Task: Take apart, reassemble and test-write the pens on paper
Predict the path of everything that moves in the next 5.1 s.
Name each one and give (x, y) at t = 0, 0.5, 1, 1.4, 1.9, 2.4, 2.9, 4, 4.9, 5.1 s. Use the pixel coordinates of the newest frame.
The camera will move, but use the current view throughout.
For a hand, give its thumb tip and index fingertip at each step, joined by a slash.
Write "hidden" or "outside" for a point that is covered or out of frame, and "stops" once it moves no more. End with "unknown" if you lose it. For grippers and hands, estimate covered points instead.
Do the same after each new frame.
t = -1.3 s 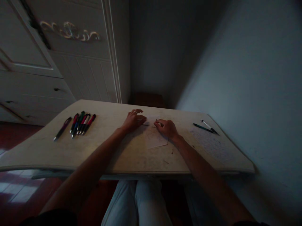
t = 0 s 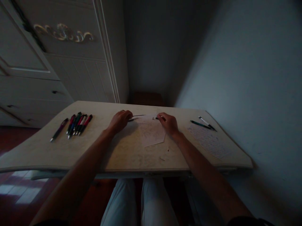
thin ink refill: (138, 116) (141, 116) (144, 118) (146, 119) (146, 120) (147, 122) (154, 115) stops
left hand: (130, 116)/(132, 117) (133, 116)/(135, 118) (137, 119)/(138, 119) (138, 119)/(139, 120) (138, 120)/(140, 121) (141, 121)/(142, 121) (142, 122)/(143, 119) (139, 113)/(139, 111) (141, 115)/(139, 114) (141, 115)/(139, 114)
right hand: (157, 116)/(156, 117) (157, 117)/(155, 117) (156, 117)/(154, 117) (155, 117)/(154, 117) (154, 118)/(153, 118) (151, 121)/(152, 120) (159, 115)/(160, 116) stops

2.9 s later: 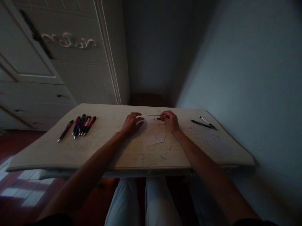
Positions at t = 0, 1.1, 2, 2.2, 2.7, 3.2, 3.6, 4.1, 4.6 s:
left hand: (143, 122)/(145, 120) (141, 114)/(140, 112) (142, 116)/(141, 114) (143, 116)/(141, 114) (142, 116)/(141, 114) (143, 116)/(142, 115) (142, 116)/(141, 114) (143, 117)/(142, 117) (144, 120)/(144, 115)

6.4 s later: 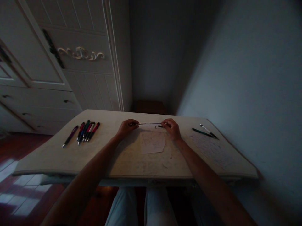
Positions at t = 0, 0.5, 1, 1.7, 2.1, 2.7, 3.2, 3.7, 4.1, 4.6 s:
left hand: (138, 126)/(138, 124) (139, 126)/(138, 124) (139, 127)/(139, 124) (144, 128)/(144, 126) (144, 128)/(144, 126) (144, 127)/(143, 124) (146, 129)/(145, 127) (146, 129)/(144, 126) (146, 128)/(144, 125) (144, 126)/(142, 124)

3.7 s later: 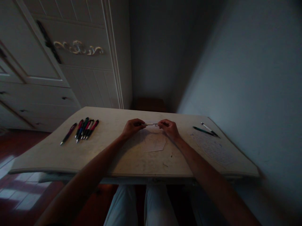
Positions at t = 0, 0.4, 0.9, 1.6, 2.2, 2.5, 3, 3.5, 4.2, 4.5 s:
clear pen barrel with black clip: (142, 125) (142, 124) (143, 122) (137, 121) (138, 122) (138, 122) (139, 122) (139, 122) (141, 125) (141, 125)
black pen grip section: (162, 124) (162, 124) (162, 124) (161, 121) (161, 122) (161, 123) (162, 122) (160, 123) (156, 125) (155, 126)
left hand: (146, 127)/(144, 124) (146, 126)/(144, 123) (145, 124)/(142, 122) (140, 123)/(139, 121) (142, 124)/(140, 122) (142, 124)/(140, 122) (142, 124)/(140, 122) (141, 124)/(140, 123) (144, 126)/(143, 125) (144, 127)/(144, 126)
right hand: (158, 124)/(158, 125) (158, 124)/(158, 122) (164, 124)/(164, 121) (165, 122)/(163, 122) (163, 123)/(162, 123) (162, 124)/(161, 123) (162, 124)/(161, 123) (161, 125)/(159, 124) (156, 126)/(155, 125) (156, 127)/(154, 126)

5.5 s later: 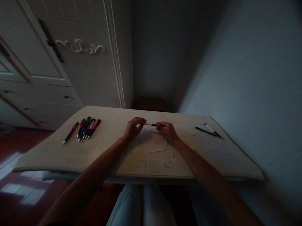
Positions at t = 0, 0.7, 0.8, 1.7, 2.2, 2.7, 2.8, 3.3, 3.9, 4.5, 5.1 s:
left hand: (145, 124)/(145, 125) (147, 121)/(145, 119) (148, 121)/(145, 117) (146, 119)/(145, 121) (145, 118)/(146, 121) (145, 118)/(145, 121) (146, 120)/(146, 119) (147, 120)/(145, 120) (147, 121)/(145, 118) (146, 120)/(145, 118) (147, 121)/(145, 121)

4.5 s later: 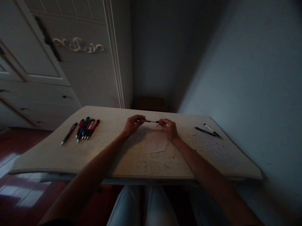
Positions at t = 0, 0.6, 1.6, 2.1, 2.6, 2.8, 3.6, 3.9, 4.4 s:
clear pen barrel with black clip: (148, 121) (147, 122) (141, 117) (141, 118) (141, 119) (141, 119) (143, 119) (144, 119) (145, 120)
black pen grip section: (159, 122) (159, 123) (153, 119) (151, 120) (152, 120) (153, 121) (153, 121) (155, 121) (156, 121)
left hand: (146, 120)/(144, 118) (147, 121)/(145, 121) (139, 117)/(139, 117) (138, 118)/(138, 117) (139, 118)/(138, 117) (140, 118)/(139, 117) (141, 119)/(140, 118) stops

